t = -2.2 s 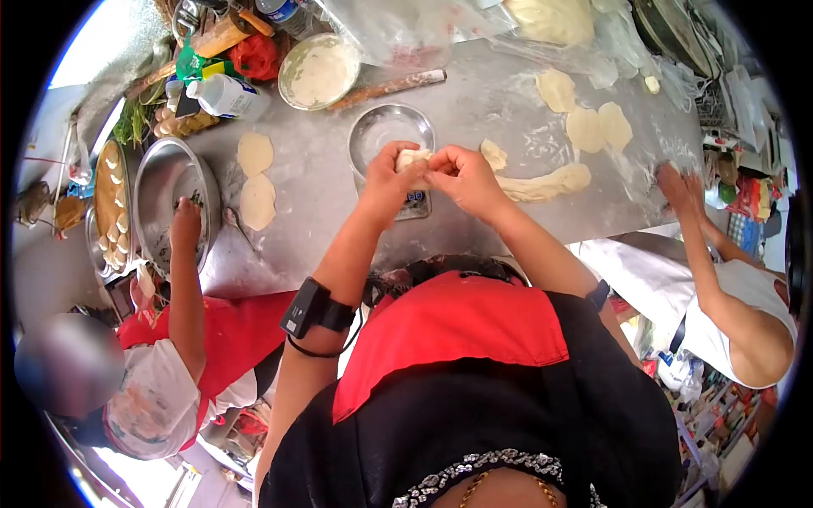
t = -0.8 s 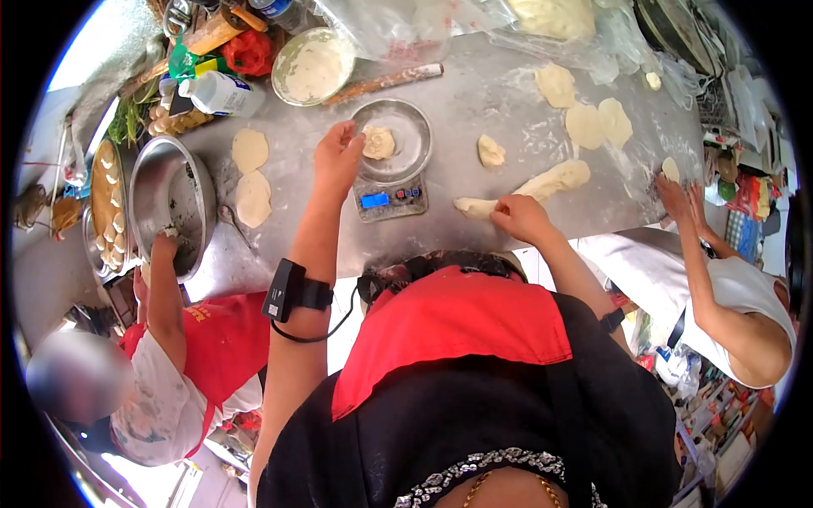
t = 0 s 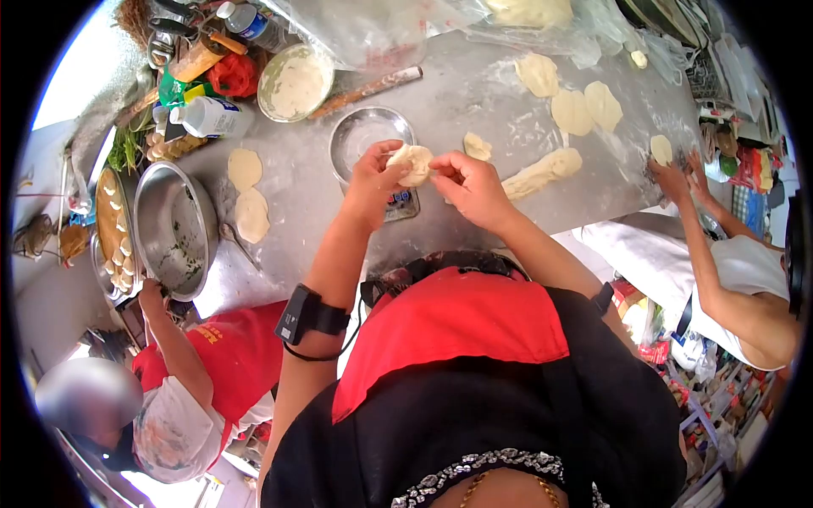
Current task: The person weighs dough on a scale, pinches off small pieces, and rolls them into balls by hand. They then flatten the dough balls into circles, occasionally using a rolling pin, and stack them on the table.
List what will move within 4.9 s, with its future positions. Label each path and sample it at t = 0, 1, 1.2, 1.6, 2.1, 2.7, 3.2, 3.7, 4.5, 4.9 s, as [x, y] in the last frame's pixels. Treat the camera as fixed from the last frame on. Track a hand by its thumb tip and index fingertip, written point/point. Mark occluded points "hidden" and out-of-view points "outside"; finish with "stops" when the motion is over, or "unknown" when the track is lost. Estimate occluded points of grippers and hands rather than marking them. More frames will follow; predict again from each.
dough portion: [412, 164] [431, 161] [431, 164] [428, 164] [367, 153] [367, 153] [367, 153] [367, 153] [465, 160] [482, 156]
tiny dough scrap: hidden hidden hidden hidden [453, 173] [476, 192] [477, 182] [487, 181] hidden hidden
left hand: [407, 162]/[404, 148] [438, 173]/[431, 151] [437, 177]/[430, 153] [433, 178]/[427, 155] [348, 153]/[344, 143] [332, 167]/[328, 157] [339, 160]/[335, 151] [355, 146]/[346, 134] [470, 176]/[475, 151] [484, 159]/[489, 141]
right hand: [436, 180]/[435, 168] [453, 163]/[454, 160] [463, 156]/[463, 151] [446, 172]/[444, 167] [467, 163]/[464, 157] [486, 183]/[479, 175] [486, 181]/[481, 170] [492, 179]/[487, 171] [487, 169]/[485, 158] [548, 172]/[546, 164]

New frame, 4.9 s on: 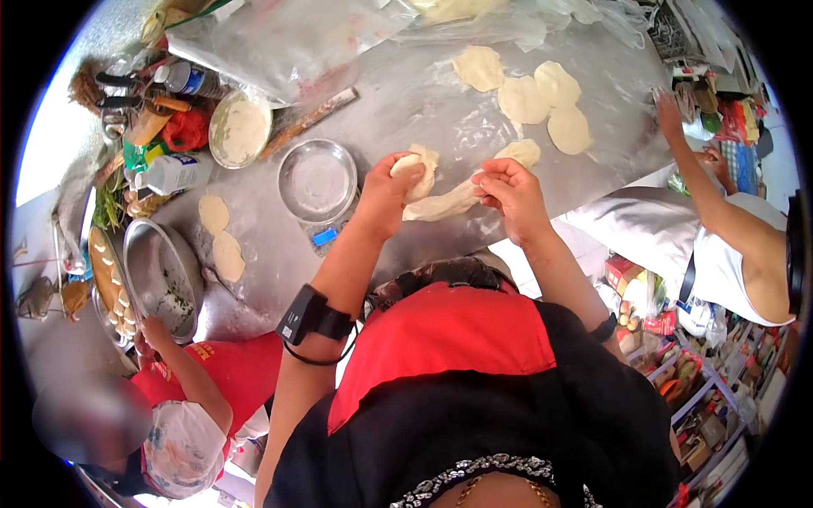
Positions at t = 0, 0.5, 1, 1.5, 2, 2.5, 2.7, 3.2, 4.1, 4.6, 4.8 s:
long dough log: [467, 193] [467, 193] [467, 193] [467, 193] [467, 193] [467, 193] [467, 193] [453, 204] [422, 231] [429, 221] [429, 221]
dough portion: [417, 171] [441, 108] [441, 105] stops
dough portion: [424, 157] [424, 157] [424, 157] [423, 158] [308, 190] [308, 190] [308, 190] [308, 190] [333, 232] [342, 234] [348, 237]
left hand: [415, 176]/[420, 156] [446, 99]/[436, 91] [457, 82]/[438, 62] [423, 140]/[426, 147] [282, 166]/[287, 164] [256, 213]/[259, 207] [257, 218]/[261, 211] [282, 209]/[281, 199] [329, 241]/[328, 217] [339, 241]/[335, 223] [342, 245]/[342, 223]
right hand: [485, 177]/[484, 168] [529, 176]/[528, 168] [537, 159]/[535, 155] [502, 147]/[497, 143] [448, 171]/[445, 164] [415, 207]/[412, 199] [415, 201]/[416, 194] [393, 241]/[397, 247] [354, 248]/[347, 244] [367, 250]/[355, 235] [356, 253]/[350, 233]

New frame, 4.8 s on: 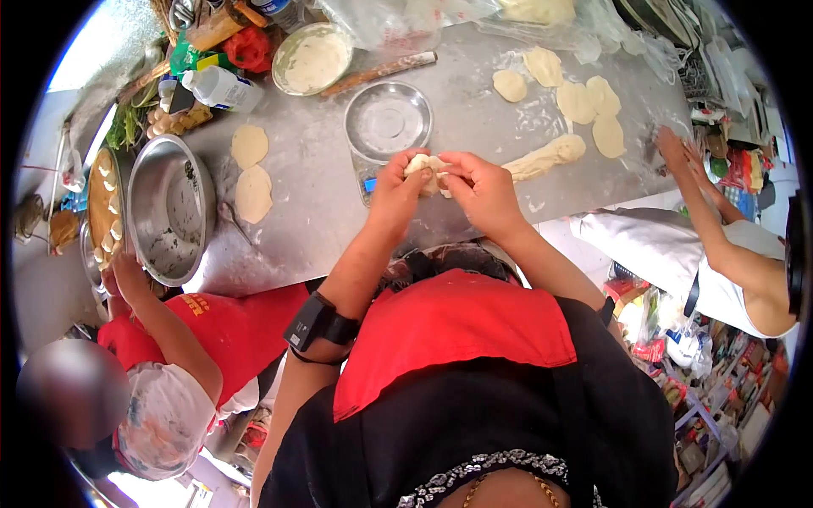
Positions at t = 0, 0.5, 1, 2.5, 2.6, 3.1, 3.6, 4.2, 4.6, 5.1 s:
long dough log: [521, 168] [521, 168] [521, 168] [519, 163] [527, 162] [527, 162] [532, 163] [543, 155] [548, 157] [533, 161]
dough portion: [427, 173] [420, 158] [384, 131] [385, 133] [388, 134] [447, 157] [531, 86] stops
dough portion: hidden hidden hidden hidden hidden hidden hidden [482, 169] [502, 174] [384, 108]
left hand: [427, 175]/[429, 155] [423, 152]/[423, 141] [345, 138]/[341, 133] [375, 131]/[365, 124] [382, 132]/[373, 127] [455, 152]/[456, 136] [459, 128]/[456, 122] [509, 162]/[500, 148] [523, 160]/[520, 151] [394, 103]/[381, 98]
right hand: [448, 180]/[443, 160] [443, 168]/[445, 146] [485, 189]/[483, 176] [458, 182]/[456, 188] [452, 169]/[448, 174] [468, 153]/[465, 144] [484, 179]/[482, 159] [495, 172]/[496, 157] [499, 181]/[493, 170] [503, 180]/[501, 161]

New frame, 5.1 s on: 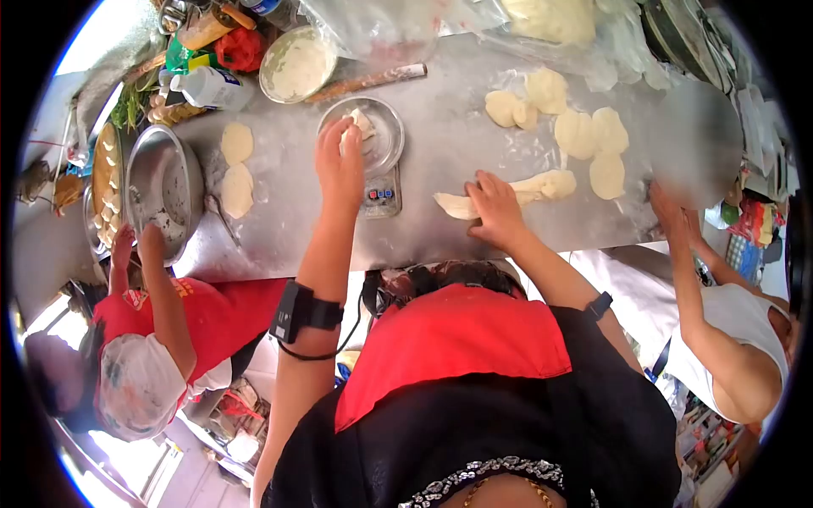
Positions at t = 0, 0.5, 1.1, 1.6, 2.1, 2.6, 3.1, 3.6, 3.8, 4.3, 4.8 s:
long dough log: [516, 193] [532, 192] [469, 210] stops
small dough ball: hidden [449, 198] [488, 171] [430, 158] [371, 149] [318, 144] [349, 161] [485, 204] [497, 197] [502, 171] [489, 152]
left hand: [355, 131]/[348, 121] [466, 199]/[457, 186] [502, 182]/[502, 148] [448, 179]/[438, 131] [437, 207]/[434, 185] [288, 124]/[312, 117] [349, 166]/[335, 148] [401, 252]/[396, 221] [403, 262]/[398, 234] [336, 178]/[329, 161] [359, 132]/[349, 117]
right hand: [473, 213]/[474, 194] [451, 207]/[458, 189] [496, 146]/[470, 134] [472, 137]/[428, 127] [444, 175]/[405, 175] [448, 215]/[455, 193] [463, 190]/[462, 181] [485, 176]/[475, 184] [498, 172]/[488, 177] [506, 148]/[500, 147] [480, 181]/[481, 174]

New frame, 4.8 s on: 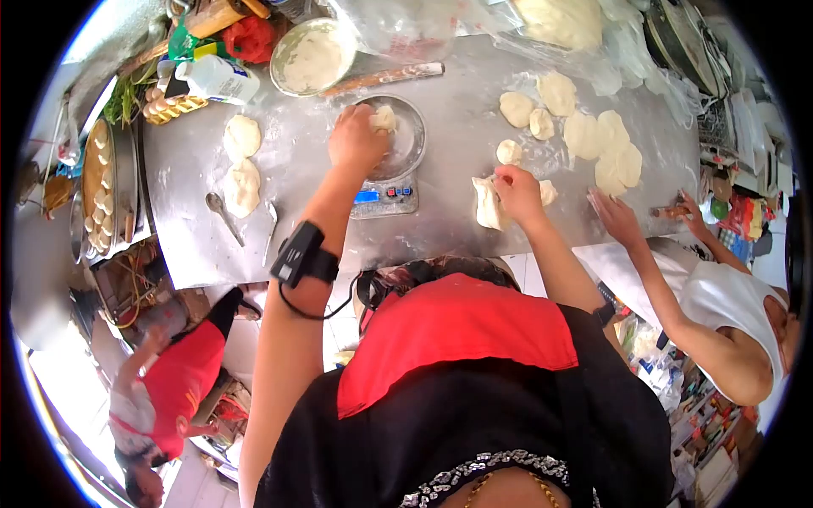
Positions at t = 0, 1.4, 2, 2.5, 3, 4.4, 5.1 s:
long dough log: [498, 210] [498, 210] [498, 210] [498, 210] [498, 210] [547, 195] [559, 206]
dough portion: [382, 121] [391, 140] [382, 136] [383, 135] [476, 121] [570, 151] [570, 151]
small dough ball: [509, 152] [509, 152] [509, 152] [509, 152] [509, 154] [651, 116] [651, 116]
dough portion: hidden hidden hidden hidden hidden [475, 193] [443, 150]
left hand: [383, 128]/[371, 113] [380, 128]/[374, 106] [347, 131]/[348, 123] [373, 131]/[359, 119] [481, 129]/[471, 115] [497, 189]/[489, 173] [470, 146]/[464, 125]
right hand: [498, 180]/[498, 173] [471, 190]/[472, 187] [482, 204]/[480, 199] [485, 208]/[482, 202] [504, 173]/[514, 149] [488, 211]/[483, 193] [518, 161]/[509, 138]

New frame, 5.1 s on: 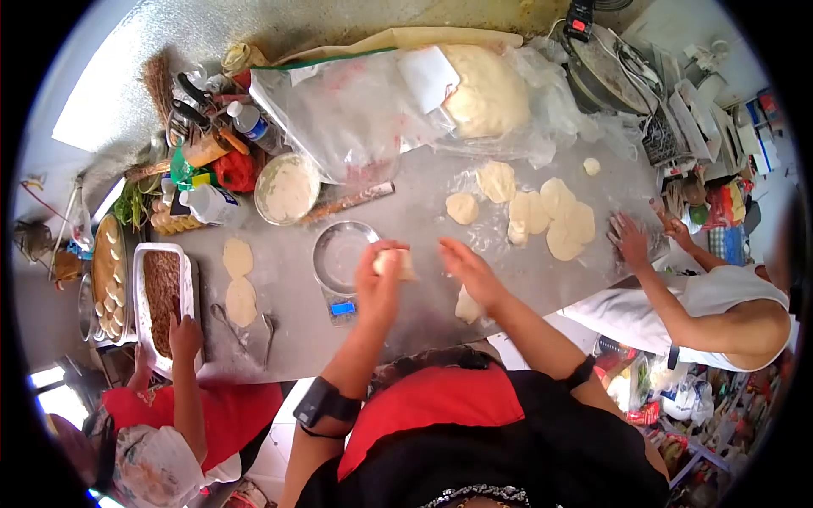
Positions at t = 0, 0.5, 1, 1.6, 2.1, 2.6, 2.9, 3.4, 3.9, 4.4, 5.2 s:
long dough log: [470, 302] [470, 302] [462, 273] [462, 269] stops
dough portion: [390, 263] [362, 262] [338, 261] [340, 262] [348, 256] [344, 270] [336, 261] [336, 261] [336, 261] [340, 256] [487, 218]
tiny dough scrap: hidden hidden hidden hidden hidden [355, 290] [394, 281] [414, 296] [421, 295] [434, 287] hidden
left hand: [402, 259]/[398, 242] [397, 281]/[393, 257] [314, 276]/[324, 270] [304, 302]/[308, 296] [350, 268]/[343, 248] [345, 264]/[342, 256] [295, 250]/[307, 245] [309, 256]/[315, 252] [323, 253]/[324, 248] [342, 259]/[327, 259] [442, 218]/[445, 210]
right hand: [448, 260]/[441, 242] [414, 262]/[384, 260] [459, 281]/[473, 251] [459, 290]/[475, 260] [408, 276]/[412, 255] [362, 287]/[360, 283] [397, 277]/[399, 271] [416, 294]/[416, 288] [423, 292]/[423, 288] [437, 289]/[436, 280] [481, 275]/[482, 281]

